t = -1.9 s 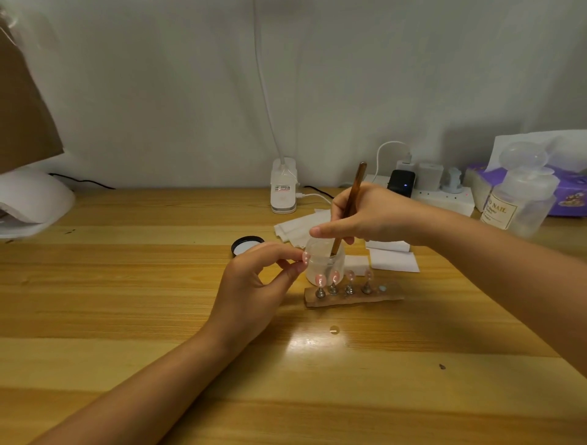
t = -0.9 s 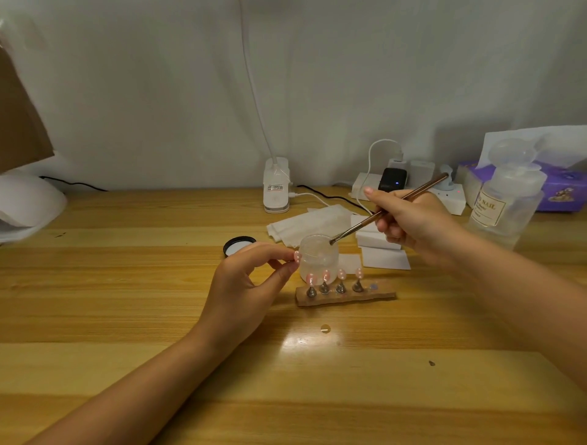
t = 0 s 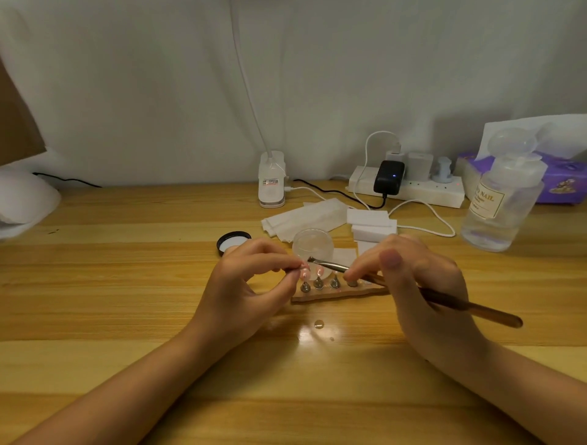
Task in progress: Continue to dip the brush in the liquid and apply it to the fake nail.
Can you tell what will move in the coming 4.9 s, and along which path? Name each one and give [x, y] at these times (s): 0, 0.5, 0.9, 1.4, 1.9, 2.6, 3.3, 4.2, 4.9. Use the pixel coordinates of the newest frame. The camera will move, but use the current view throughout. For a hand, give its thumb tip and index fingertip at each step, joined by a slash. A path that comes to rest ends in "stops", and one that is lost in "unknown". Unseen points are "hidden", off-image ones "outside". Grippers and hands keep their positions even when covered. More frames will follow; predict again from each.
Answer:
brown nail brush: [415, 291] [421, 287] [416, 288] [420, 287] [395, 308] [392, 306] [410, 314] [416, 305] [404, 310]
left hand: [302, 271]/[311, 252] [303, 272]/[312, 253] [303, 273]/[312, 257] [305, 270]/[308, 255] [302, 272]/[305, 258] [304, 274]/[304, 262] [303, 279]/[307, 267] [303, 277]/[307, 267] [300, 275]/[306, 259]
right hand: [385, 242]/[348, 265] [404, 235]/[353, 272] [396, 240]/[350, 280] [401, 242]/[353, 281] [347, 268]/[337, 275] [363, 261]/[333, 279] [373, 259]/[340, 295] [388, 248]/[345, 285] [372, 255]/[333, 288]

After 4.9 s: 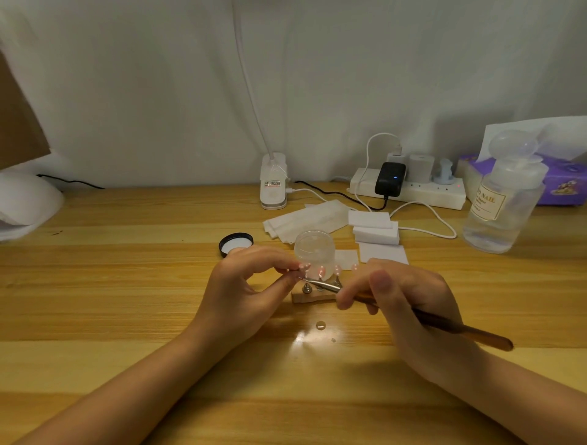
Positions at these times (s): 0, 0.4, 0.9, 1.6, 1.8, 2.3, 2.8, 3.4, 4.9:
brown nail brush: [405, 311] [421, 306] [415, 301] [417, 298] [397, 289] [377, 290] [425, 253] [413, 264] [387, 286]
pink fake nail on metal peg: [304, 269] [303, 261] [305, 264] [303, 261] [310, 271] [325, 283] [375, 252] [374, 275] [379, 252]
wooden fake nail holder: [330, 295] [330, 295] [330, 295] [330, 295] [330, 295] [330, 295] [330, 295] [346, 291] [352, 270]
left hand: [302, 276]/[308, 260] [301, 270]/[309, 252] [301, 271]/[312, 254] [301, 273]/[307, 248] [310, 279]/[317, 257] [324, 291]/[333, 264] [315, 295]/[299, 256] [314, 306]/[301, 264] [309, 291]/[314, 259]
right hand: [373, 256]/[335, 289] [390, 250]/[351, 287] [385, 248]/[348, 277] [399, 250]/[354, 276] [352, 268]/[340, 267] [322, 292]/[330, 261] [365, 251]/[377, 233] [366, 273]/[369, 256] [387, 268]/[378, 268]

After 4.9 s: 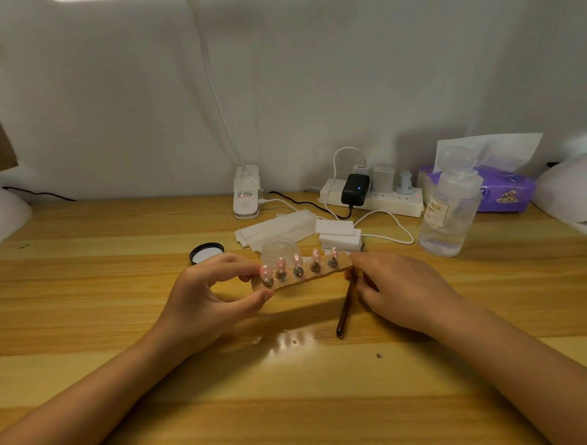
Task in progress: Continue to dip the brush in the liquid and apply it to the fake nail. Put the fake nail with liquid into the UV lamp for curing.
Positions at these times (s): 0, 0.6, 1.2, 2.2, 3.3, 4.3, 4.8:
brown nail brush: [350, 290] [339, 286] stops
pink fake nail on metal peg: [333, 258] [414, 256] outside outside outside hidden hidden
wooden fake nail holder: [303, 274] [393, 264] outside outside outside outside outside
left hand: [269, 296]/[274, 266] [344, 286]/[340, 254] outside [567, 246]/[568, 233] [565, 241]/[563, 231] outside outside
right hand: [346, 273]/[338, 273] [440, 231]/[430, 240] outside outside outside outside outside

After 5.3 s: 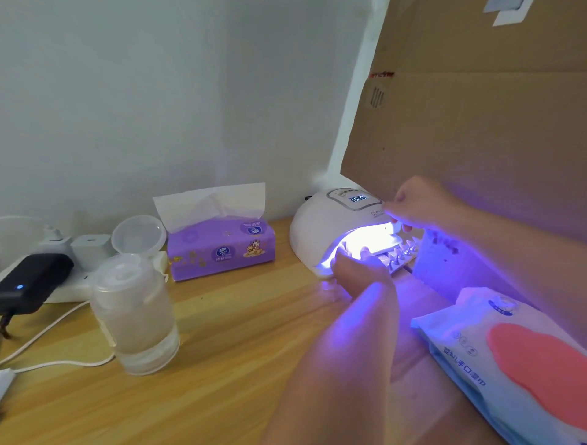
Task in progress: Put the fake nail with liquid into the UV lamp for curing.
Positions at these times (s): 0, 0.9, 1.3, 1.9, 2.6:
left hand: [359, 254]/[346, 249] [371, 285]/[366, 254] unknown
right hand: [393, 210]/[395, 224] [377, 197]/[347, 190] unknown

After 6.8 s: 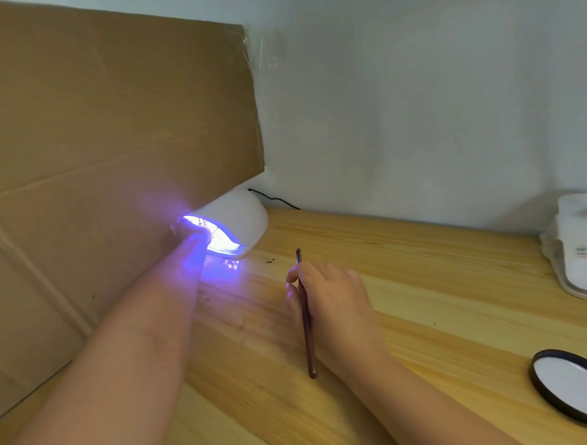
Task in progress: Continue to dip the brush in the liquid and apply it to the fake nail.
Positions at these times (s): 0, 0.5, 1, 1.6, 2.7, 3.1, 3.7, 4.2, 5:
brown nail brush: [305, 314] [307, 311] [308, 309] [311, 325] outside hidden hidden hidden hidden
wooden fake nail holder: hidden hidden hidden [213, 249] outside hidden hidden hidden hidden
right hand: [293, 296]/[291, 293] [291, 289]/[290, 291] [293, 286]/[293, 285] [304, 314]/[298, 304] [577, 309]/[563, 290] unknown

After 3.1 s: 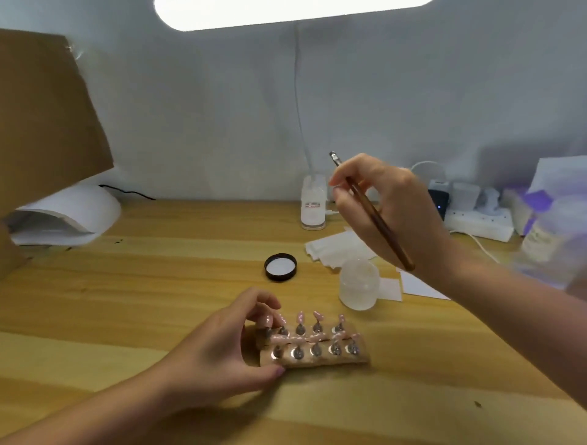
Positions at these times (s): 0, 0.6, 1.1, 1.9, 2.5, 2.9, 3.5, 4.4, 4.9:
brown nail brush: [371, 211] [467, 277] [475, 292] [512, 305] [532, 317] [502, 339] [501, 371] [494, 336] [465, 324]
wooden fake nail holder: [316, 356] [381, 335] [383, 326] [386, 326] [390, 333] [390, 333] [381, 346] [308, 350] [281, 312]
wooden fake nail holder: [303, 334] [369, 313] [371, 306] stops
left hand: [285, 367]/[283, 309] [355, 340]/[354, 278] [358, 336]/[347, 271] [357, 337]/[339, 288] [353, 323]/[348, 294] [325, 290]/[344, 325] [343, 334]/[340, 344] [320, 407]/[301, 310] [249, 317]/[264, 274]
right hand: [334, 186]/[328, 183] [426, 241]/[420, 235] [433, 257]/[426, 252] [480, 244]/[444, 254] [469, 290]/[473, 295] [442, 332]/[445, 325] [426, 358]/[439, 351] [435, 326]/[441, 310] [413, 328]/[421, 307]

